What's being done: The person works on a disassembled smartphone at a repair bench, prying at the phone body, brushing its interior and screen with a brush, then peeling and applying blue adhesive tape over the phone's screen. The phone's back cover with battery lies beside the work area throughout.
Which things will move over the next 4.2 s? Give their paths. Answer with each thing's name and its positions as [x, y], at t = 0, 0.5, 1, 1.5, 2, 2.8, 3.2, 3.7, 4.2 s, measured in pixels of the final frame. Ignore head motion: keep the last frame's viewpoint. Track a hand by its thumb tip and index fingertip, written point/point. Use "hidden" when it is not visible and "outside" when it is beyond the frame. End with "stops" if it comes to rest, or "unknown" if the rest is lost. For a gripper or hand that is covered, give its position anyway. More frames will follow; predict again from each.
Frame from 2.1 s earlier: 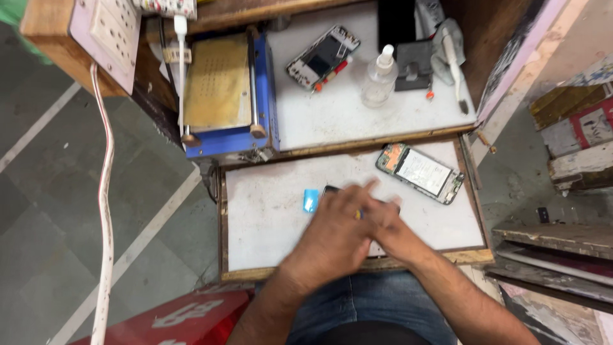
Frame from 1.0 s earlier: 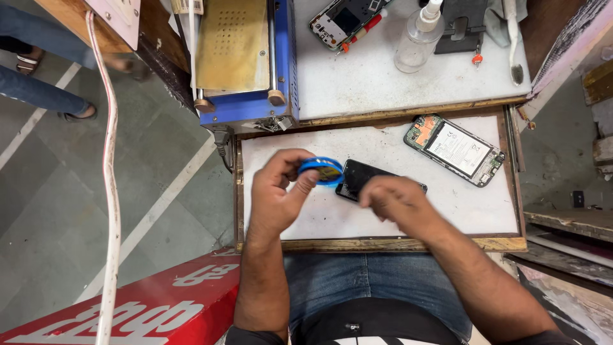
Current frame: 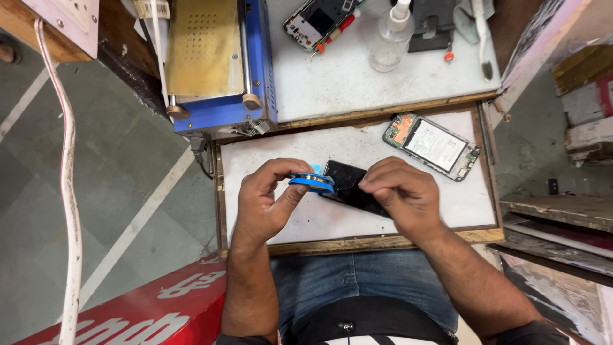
blue spool of cutting wire: [311, 182] [300, 193] [308, 190] [296, 191] hidden hidden hidden hidden hidden
left hand: [306, 186]/[303, 172] [308, 192]/[312, 176] [327, 193]/[314, 180] [306, 188]/[317, 170] [315, 177]/[326, 162] [317, 182]/[326, 166] [315, 181]/[325, 164] [318, 185]/[326, 171] [292, 210]/[292, 189]
right hand: [375, 188]/[370, 187] [444, 152]/[428, 160] [391, 132]/[384, 154] [367, 145]/[368, 153] [345, 156]/[367, 163] [343, 158]/[364, 163] [343, 157]/[364, 162] [346, 161]/[364, 165] [342, 252]/[336, 233]

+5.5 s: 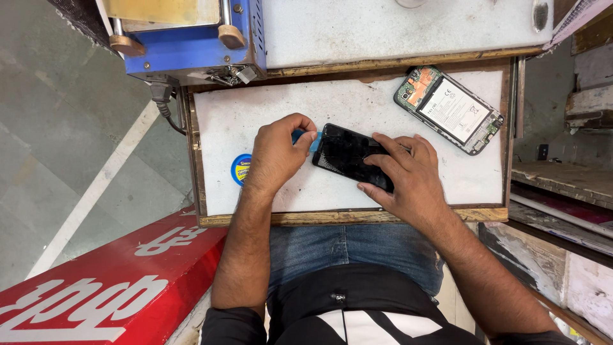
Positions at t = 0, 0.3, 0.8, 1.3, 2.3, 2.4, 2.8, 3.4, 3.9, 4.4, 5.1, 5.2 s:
blue spool of cutting wire: [244, 170] [244, 170] [244, 170] [244, 170] [283, 174] [267, 162] [294, 167] [299, 148] [300, 141] [305, 161] stops
cracked black phone screen: [356, 157] [356, 157] [356, 157] [358, 157] [370, 159] stops
thin blue plastic film: [307, 140] [308, 139] [316, 119] [330, 112] stops
left hand: [315, 137]/[314, 137] [318, 138]/[316, 137] [326, 121]/[322, 122] [336, 118]/[334, 119] [297, 175]/[284, 156] [284, 161]/[268, 143] [301, 163]/[302, 144] [321, 149]/[308, 138] [312, 150]/[322, 127] [333, 176]/[324, 137] [336, 179]/[318, 144] [336, 178]/[319, 143]
right hand: [360, 191]/[370, 163] [361, 192]/[372, 165] [362, 192]/[375, 169] [362, 190]/[375, 168] [317, 201]/[305, 190] [356, 175]/[347, 188] [489, 102]/[477, 132] [390, 89]/[379, 114] [349, 131]/[347, 118] [351, 131]/[356, 125] [352, 129]/[363, 128] [352, 129]/[366, 128]

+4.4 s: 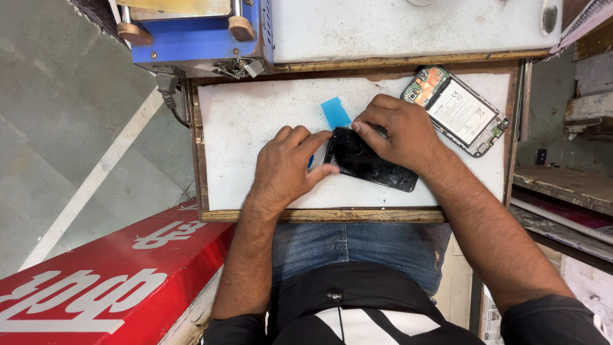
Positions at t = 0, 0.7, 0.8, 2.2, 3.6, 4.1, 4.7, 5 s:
left hand: [335, 174]/[327, 135] [337, 177]/[320, 142] [338, 177]/[322, 140] [338, 173]/[321, 147] [337, 166]/[318, 141] [336, 166]/[319, 140] [337, 167]/[321, 142] [335, 166]/[316, 143]
right hand: [355, 129]/[360, 124] [355, 128]/[366, 127] [355, 127]/[369, 127] [359, 118]/[373, 124] [365, 124]/[381, 126] stops

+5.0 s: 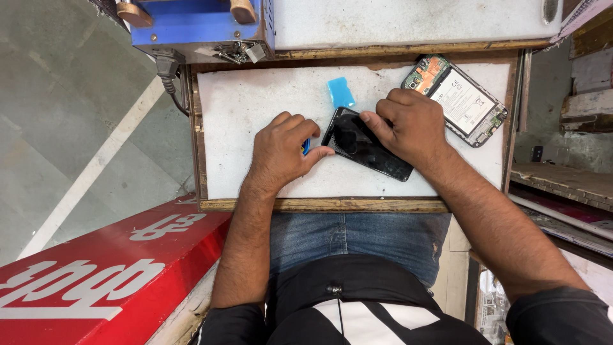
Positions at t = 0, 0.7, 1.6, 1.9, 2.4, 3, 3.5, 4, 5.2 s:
blue spool of cutting wire: [305, 146] [306, 145] [305, 151] [302, 148] [303, 150] [303, 147] [305, 161] hidden hidden
left hand: [334, 158]/[316, 135] [336, 156]/[321, 132] [335, 157]/[313, 145] [334, 152]/[321, 126] [333, 154]/[315, 141] [333, 152]/[316, 140] [330, 160]/[311, 146] [346, 164]/[350, 109] [351, 166]/[354, 110]
right hand: [363, 114]/[382, 116] [363, 113]/[385, 116] [363, 114]/[374, 111] [367, 115]/[379, 115] [374, 115]/[385, 120] [379, 118]/[385, 121] [369, 107]/[375, 108] [405, 93]/[399, 115] [442, 146]/[463, 149]

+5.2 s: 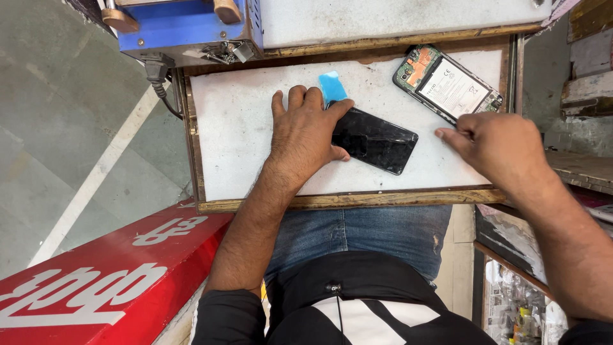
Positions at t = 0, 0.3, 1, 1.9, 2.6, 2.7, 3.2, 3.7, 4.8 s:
blue spool of cutting wire: hidden [299, 123] [287, 131] [260, 217] [230, 195] [232, 189] [244, 180] stops
cracked black phone screen: [372, 139] [366, 137] [361, 132] [362, 131] [360, 132] [360, 133] [366, 134] stops
left hand: [349, 162]/[349, 105] [334, 154]/[329, 100] [304, 142]/[308, 122] [282, 222]/[282, 200] [254, 196]/[244, 176] [254, 183]/[238, 160] [351, 163]/[355, 99] [352, 164]/[355, 102] [353, 165]/[355, 104]
right hand: [440, 137]/[461, 139] [439, 133]/[448, 116] [328, 153]/[352, 102] [331, 153]/[354, 103] [338, 147]/[358, 103] [357, 129]/[368, 106] [368, 110]/[384, 107] [400, 121]/[417, 125] [458, 124]/[496, 153]

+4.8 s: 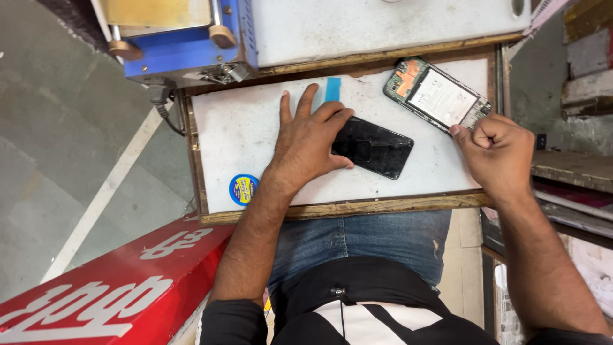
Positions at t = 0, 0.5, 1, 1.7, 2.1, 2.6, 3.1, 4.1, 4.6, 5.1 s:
blue spool of cutting wire: [244, 190] [244, 190] [241, 171] hidden hidden [247, 182] [257, 187] hidden hidden hidden
left hand: [351, 173]/[351, 114] [351, 173]/[347, 114] [281, 169]/[260, 138] [264, 184]/[265, 168] [264, 184]/[269, 168] [265, 184]/[271, 169] [271, 190]/[281, 172] [290, 232]/[296, 212] [281, 256]/[291, 244] [353, 281]/[361, 279]
right hand: [453, 130]/[492, 156] [542, 154]/[549, 182] [597, 140]/[597, 135] [554, 67]/[553, 56] [552, 80]/[549, 66] [565, 94]/[562, 75] [330, 168]/[335, 117] [325, 166]/[332, 116] [341, 175]/[336, 118] [358, 233]/[335, 199]

